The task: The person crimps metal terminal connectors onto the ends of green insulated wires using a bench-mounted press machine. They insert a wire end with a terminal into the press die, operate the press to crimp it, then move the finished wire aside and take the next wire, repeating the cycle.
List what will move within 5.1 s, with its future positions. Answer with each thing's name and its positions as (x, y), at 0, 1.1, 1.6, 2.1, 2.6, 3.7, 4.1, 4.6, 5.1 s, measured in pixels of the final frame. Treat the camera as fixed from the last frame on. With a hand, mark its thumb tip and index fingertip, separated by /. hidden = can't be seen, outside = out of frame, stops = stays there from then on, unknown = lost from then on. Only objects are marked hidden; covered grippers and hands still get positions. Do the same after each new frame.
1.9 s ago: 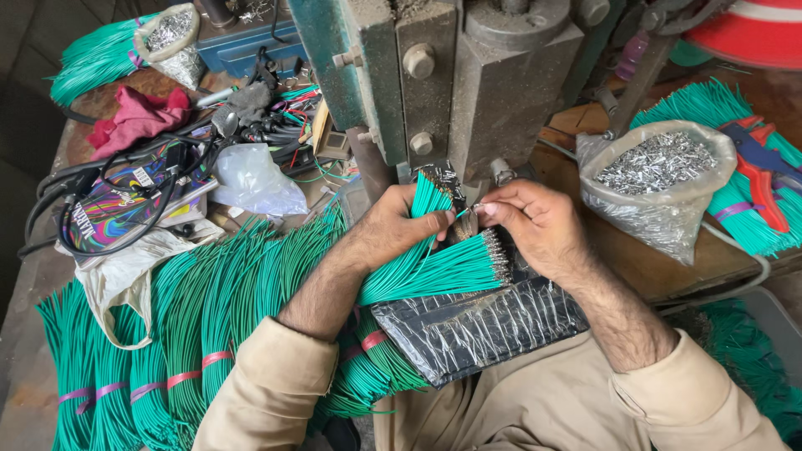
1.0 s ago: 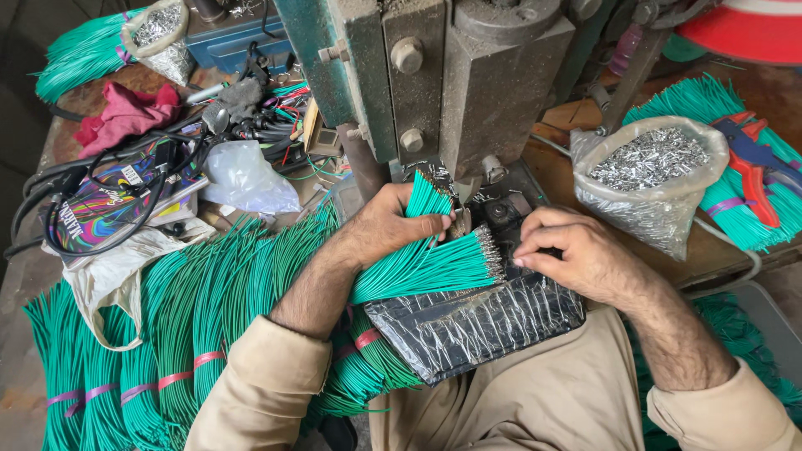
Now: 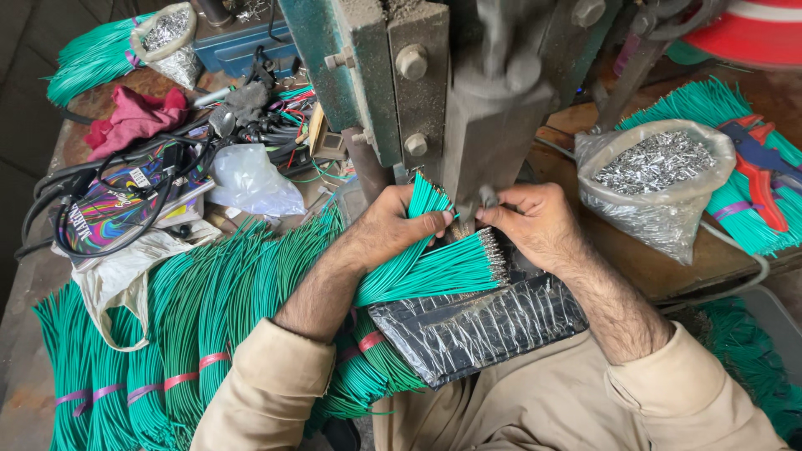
right hand: (482, 214)/(477, 207) (491, 211)/(484, 202) (480, 213)/(478, 211) (530, 253)/(525, 244) (487, 208)/(480, 202) (497, 227)/(487, 215) (535, 233)/(531, 225) (481, 214)/(476, 209) (487, 224)/(476, 215)

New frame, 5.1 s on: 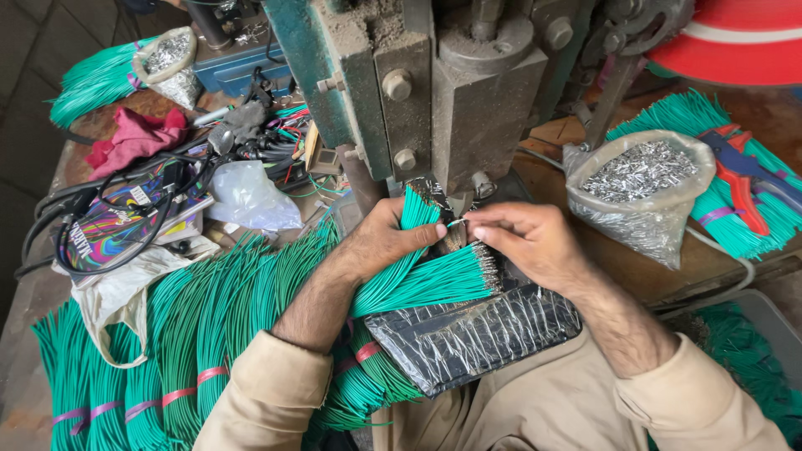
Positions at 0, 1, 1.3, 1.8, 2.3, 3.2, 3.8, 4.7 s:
right hand: (480, 234)/(470, 225) (473, 223)/(470, 219) (470, 224)/(466, 220) (616, 193)/(618, 180) (622, 172)/(616, 166) (540, 257)/(536, 248) (491, 223)/(486, 214) (491, 233)/(481, 224)

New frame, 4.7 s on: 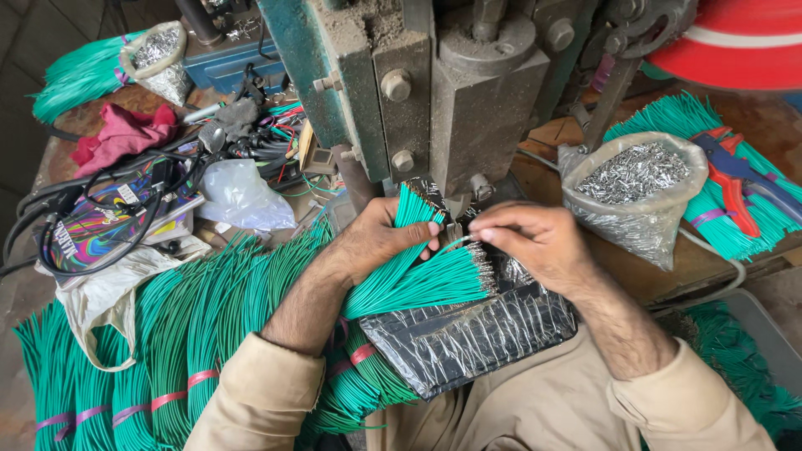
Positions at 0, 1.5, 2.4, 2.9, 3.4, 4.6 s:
right hand: (486, 234)/(476, 225) (489, 236)/(480, 228) (525, 258)/(522, 252) (527, 248)/(525, 241) (474, 218)/(468, 216) (479, 237)/(469, 228)

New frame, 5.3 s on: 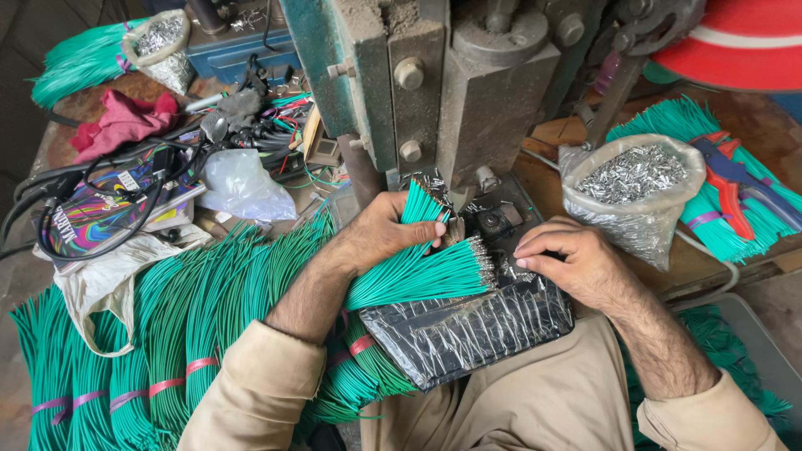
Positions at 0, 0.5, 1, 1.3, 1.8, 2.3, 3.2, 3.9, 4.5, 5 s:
right hand: (522, 263)/(523, 257) (522, 229)/(515, 224) (515, 213)/(508, 205) (476, 216)/(468, 212) (469, 220)/(466, 217) (505, 262)/(514, 246) (520, 246)/(514, 239) (488, 221)/(478, 209) (468, 219)/(464, 216) (529, 254)/(522, 245)

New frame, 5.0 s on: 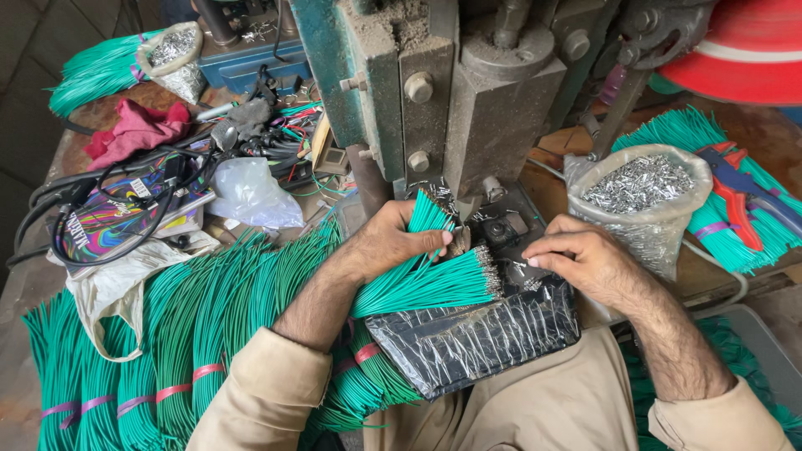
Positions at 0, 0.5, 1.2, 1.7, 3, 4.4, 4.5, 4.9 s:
right hand: (535, 263)/(528, 254) (487, 228)/(479, 218) (482, 236)/(473, 225) (523, 255)/(529, 252) (523, 267)/(516, 258) (476, 229)/(472, 225) stops

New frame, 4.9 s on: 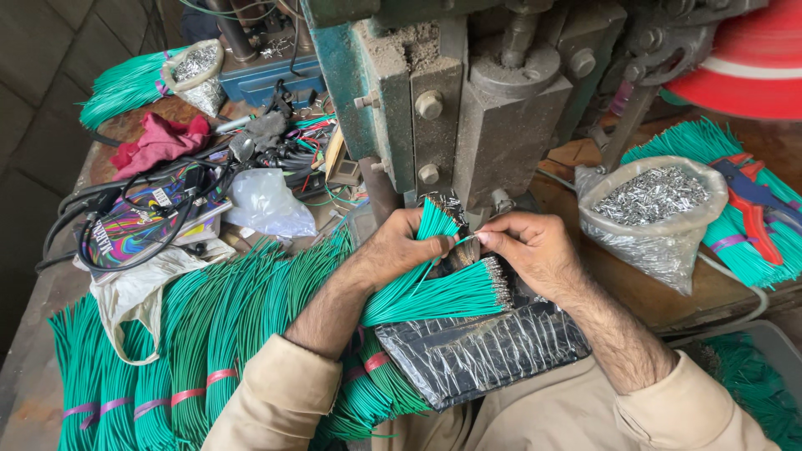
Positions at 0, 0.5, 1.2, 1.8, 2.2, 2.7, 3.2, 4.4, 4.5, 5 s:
right hand: (485, 240)/(480, 236) (539, 265)/(538, 257) (488, 240)/(486, 237) (544, 298)/(538, 289) (536, 285)/(531, 278) (504, 238)/(495, 229) (487, 239)/(483, 235) (496, 237)/(489, 230) (491, 235)/(484, 231) (487, 241)/(481, 236)

